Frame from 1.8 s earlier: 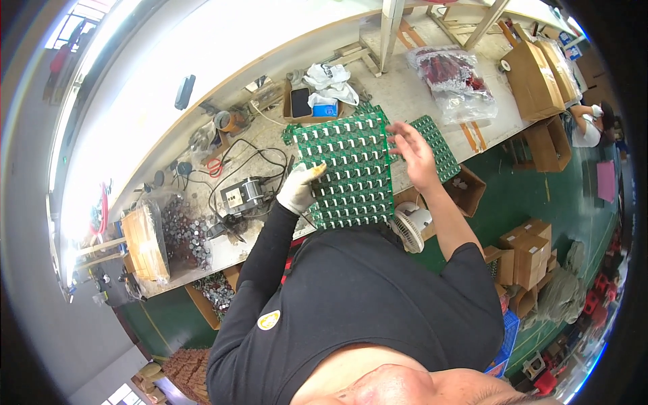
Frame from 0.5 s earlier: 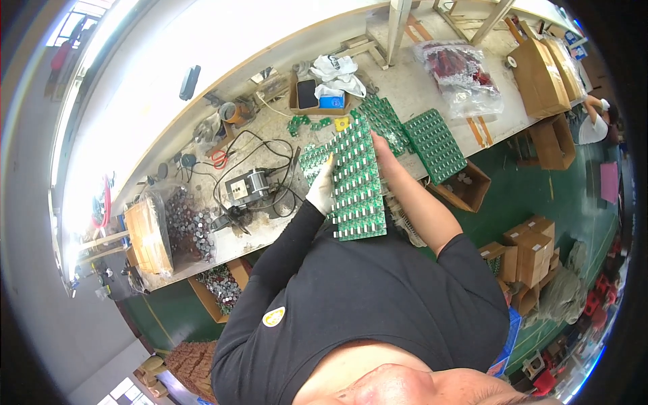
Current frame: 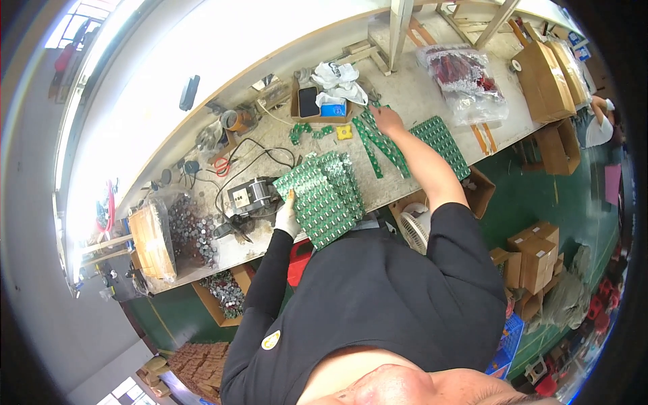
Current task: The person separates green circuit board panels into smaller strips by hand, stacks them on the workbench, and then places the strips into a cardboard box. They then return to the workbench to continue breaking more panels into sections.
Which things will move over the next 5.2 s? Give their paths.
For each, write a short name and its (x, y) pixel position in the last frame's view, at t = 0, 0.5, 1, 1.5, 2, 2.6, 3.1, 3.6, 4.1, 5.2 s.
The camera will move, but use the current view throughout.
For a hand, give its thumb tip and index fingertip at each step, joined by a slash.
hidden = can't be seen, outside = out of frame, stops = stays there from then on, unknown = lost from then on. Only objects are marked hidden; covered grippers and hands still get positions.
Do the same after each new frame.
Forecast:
green circuit board panel: (441, 148) (441, 148) (439, 153) (439, 153) (436, 155) (357, 220) (355, 197) (350, 204) (335, 193) (331, 194)
left hand: (290, 192)/(302, 191) (314, 181)/(313, 189) (312, 196)/(290, 194) (327, 200)/(310, 193) (329, 202)/(314, 194) (307, 162)/(355, 169) (338, 182)/(342, 175) (333, 175)/(339, 172) (314, 176)/(323, 176) (316, 200)/(290, 196)
right hand: (371, 107)/(378, 115) (420, 161)/(437, 144) (434, 167)/(446, 150) (466, 146)/(466, 139) (454, 149)/(459, 143) (418, 183)/(403, 176) (399, 122)/(387, 125) (385, 120)/(372, 130) (387, 125)/(381, 136) (429, 167)/(445, 146)

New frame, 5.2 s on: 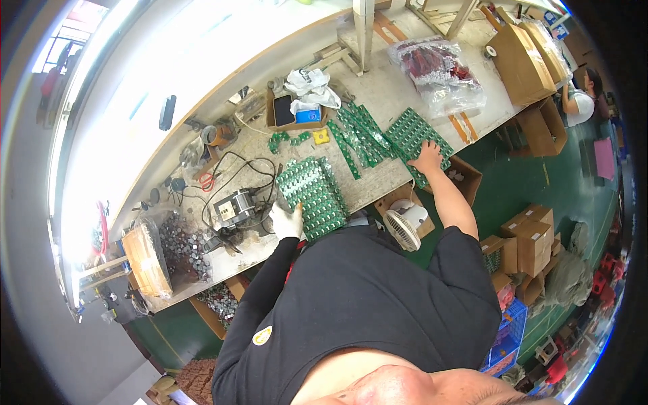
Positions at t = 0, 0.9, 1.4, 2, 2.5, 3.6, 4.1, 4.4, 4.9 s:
green circuit board panel: (418, 144) (317, 207) (332, 194) (324, 196) (329, 196) (299, 213) (309, 201) stops
green circuit board panel: hidden (414, 153) (414, 153) (414, 153) (414, 153) (414, 153) (414, 153) (417, 150) (423, 139)
left hand: (299, 205)/(274, 204) (283, 167)/(321, 161) (310, 198)/(320, 186) (288, 182)/(307, 173) (309, 183)/(316, 181) (284, 201)/(292, 199) (300, 197)/(294, 200) (298, 200)/(273, 202) (304, 205)/(283, 200)
right hand: (411, 164)/(426, 142) (380, 196)/(350, 163) (370, 125)/(358, 130) (353, 119)/(344, 130) (351, 119)/(336, 135) (349, 119)/(354, 129) (388, 146)/(401, 139) (406, 171)/(420, 156) (436, 144)/(430, 142)

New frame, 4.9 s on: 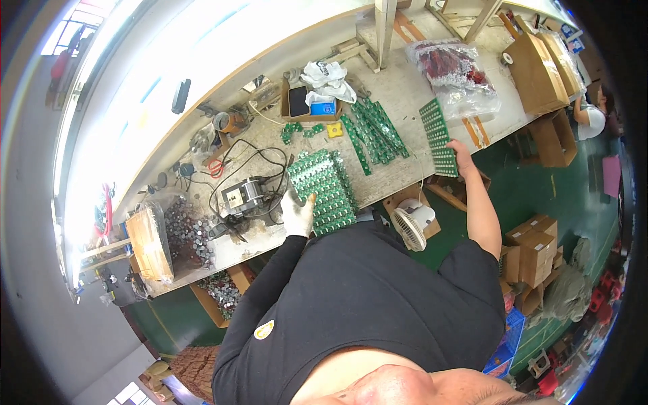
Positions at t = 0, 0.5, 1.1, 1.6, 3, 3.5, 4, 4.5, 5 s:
green circuit board panel: (439, 138) (318, 201) (331, 198) (339, 196) (317, 199) (323, 193) (323, 188) stops
bundle of green circuit board strips: (377, 133) (377, 133) (377, 133) (377, 133) (377, 133) (386, 123) (397, 120) (384, 122) (390, 110)
left hand: (314, 197)/(293, 191) (295, 166)/(328, 159) (306, 180)/(318, 169) (317, 170)/(324, 174) (292, 183)/(303, 181) (310, 187)/(291, 188) (295, 217)/(279, 217) (297, 222)/(280, 219) (377, 153)/(361, 159)
right hand: (449, 145)/(443, 143) (400, 175)/(375, 148) (369, 122)/(360, 129) (371, 124)/(359, 134) (365, 98)/(373, 105) (369, 145)/(395, 127) (365, 147)/(390, 126) (358, 150)/(376, 136) (364, 152)/(381, 142)

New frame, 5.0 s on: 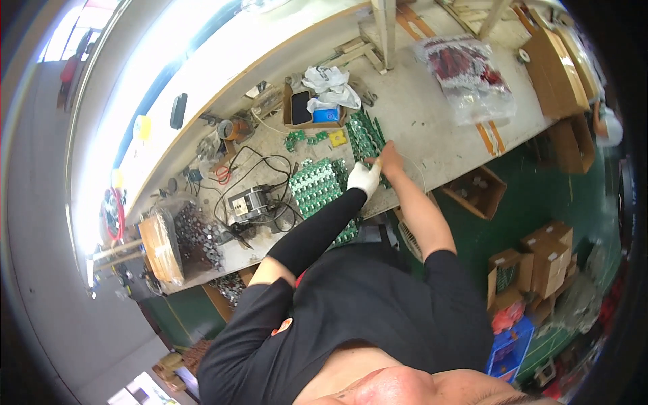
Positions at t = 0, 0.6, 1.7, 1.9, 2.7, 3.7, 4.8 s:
bundle of green circuit board strips: (367, 143) (380, 146) (360, 380) (390, 389) (460, 390) (481, 366) (511, 286)
left hand: (380, 164)/(365, 169) (365, 138)/(368, 150) (377, 302)/(387, 288) (392, 318)/(404, 304) (450, 365)/(471, 343) (437, 258)/(439, 251) (488, 259)/(484, 251)
right hand: (369, 160)/(387, 149) (367, 165)/(374, 154) (375, 310)/(396, 291) (390, 316)/(405, 294) (457, 359)/(458, 350) (478, 357)/(481, 349) (487, 276)/(480, 277)

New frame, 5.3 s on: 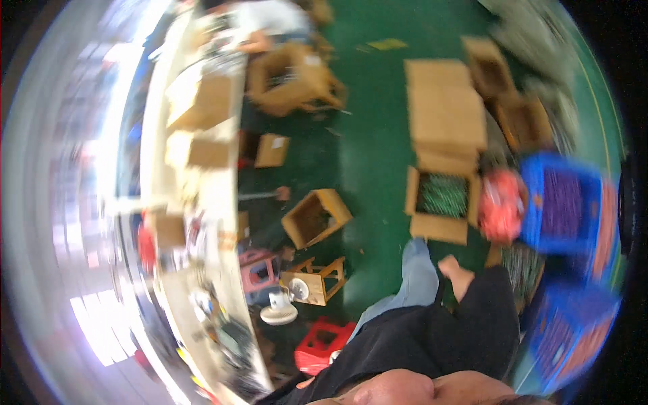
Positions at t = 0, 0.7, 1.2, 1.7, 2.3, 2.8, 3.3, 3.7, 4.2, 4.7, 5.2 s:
green circuit board panel: (234, 327) (234, 327) (234, 327) (234, 327) (235, 330) (229, 313) (228, 288) (220, 295) (193, 345) (212, 359) (219, 353)
stack of green circuit board panels: (235, 327) (235, 327) (235, 327) (235, 327) (239, 328) (236, 310) (236, 284) (229, 289) stops
left hand: (291, 320)/(288, 318) (400, 359)/(400, 361) (334, 369)/(339, 369) (270, 342)/(274, 341) (246, 331)/(252, 323) (237, 314)/(241, 307) (240, 288)/(252, 287) (248, 317)/(255, 318) (196, 327)/(203, 324) (215, 339)/(221, 337) (223, 336)/(228, 334)
right hand: (444, 268)/(446, 270) (335, 283)/(338, 281) (306, 304)/(309, 303) (262, 319)/(266, 318) (246, 308)/(257, 310) (247, 286)/(256, 282) (234, 261)/(241, 256) (230, 276)/(234, 270) (208, 326)/(209, 322) (212, 332)/(218, 332) (226, 326)/(229, 325)

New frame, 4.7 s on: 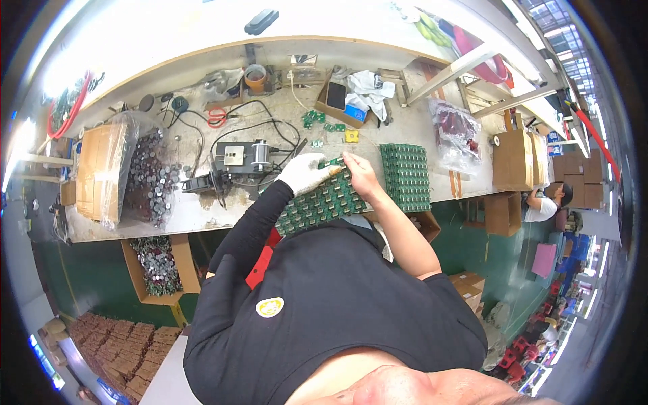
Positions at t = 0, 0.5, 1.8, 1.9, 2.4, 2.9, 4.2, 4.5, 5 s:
green circuit board panel: (319, 200) (319, 199) (307, 202) stops
left hand: (337, 169)/(324, 168) (326, 170)/(326, 176) (312, 179)/(310, 184) (310, 178)/(308, 183) (306, 180)/(306, 186) (296, 184)/(299, 179) (304, 181)/(301, 185) (294, 190)/(293, 186) (292, 177)/(291, 181)
right hand: (345, 153)/(337, 160) (335, 163)/(327, 162) (314, 165)/(309, 172) (312, 166)/(307, 173) (311, 168)/(304, 179) (334, 149)/(335, 162) (328, 155)/(328, 164) (307, 163)/(310, 170) (294, 168)/(291, 179)

